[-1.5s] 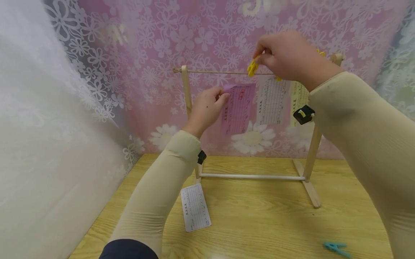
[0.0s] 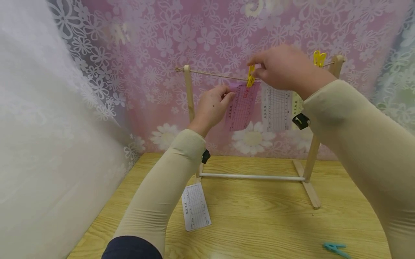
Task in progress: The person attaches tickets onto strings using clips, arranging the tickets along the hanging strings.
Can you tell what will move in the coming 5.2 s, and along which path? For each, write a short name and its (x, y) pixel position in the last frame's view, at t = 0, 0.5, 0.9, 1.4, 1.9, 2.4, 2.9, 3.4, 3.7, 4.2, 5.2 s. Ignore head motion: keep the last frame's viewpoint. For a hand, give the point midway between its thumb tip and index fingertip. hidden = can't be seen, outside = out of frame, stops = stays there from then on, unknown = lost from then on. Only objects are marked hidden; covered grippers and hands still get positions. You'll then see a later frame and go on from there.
left hand: (238, 96) (237, 95) (235, 100) (229, 109) (223, 122) (219, 135) (212, 148) (203, 164) (198, 173) (192, 182) (189, 196)
right hand: (255, 69) (257, 69) (263, 76) (271, 91) (282, 110) (291, 127) (301, 148) (314, 176) (321, 190) (326, 206) (343, 242)

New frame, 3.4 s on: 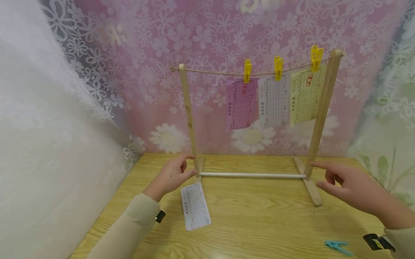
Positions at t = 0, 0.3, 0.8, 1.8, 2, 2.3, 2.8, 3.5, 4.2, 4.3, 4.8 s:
white paper ticket: (196, 206) (196, 206) (196, 206) (197, 208) (199, 209) (201, 204) (201, 197) (198, 188) (197, 180) (197, 180) (195, 177)
blue clothespin: (338, 247) (338, 247) (338, 247) (338, 247) (338, 247) (338, 247) (335, 241) (332, 235) (323, 214) (321, 210) (311, 196)
left hand: (201, 164) (197, 173) (191, 182) (189, 196) (187, 197) (185, 197) (185, 189) (189, 177) (191, 170) (191, 170) (191, 166)
right hand: (314, 174) (321, 188) (327, 204) (345, 240) unknown

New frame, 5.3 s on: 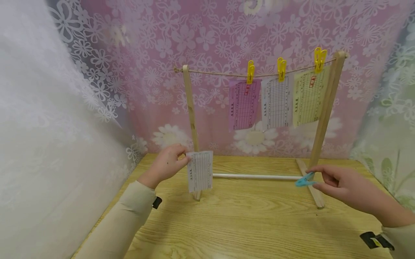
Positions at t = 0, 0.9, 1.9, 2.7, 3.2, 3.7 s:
white paper ticket: (200, 171) (204, 154) (204, 131) (207, 109) (208, 106) (209, 106)
blue clothespin: (305, 181) (289, 146) (253, 99) (229, 66) (221, 72) (221, 74)
left hand: (195, 159) (194, 139) (196, 114) (201, 89) (203, 85) (205, 86)
right hand: (312, 179) (297, 145) (263, 94) (239, 61) (230, 67) (227, 68)

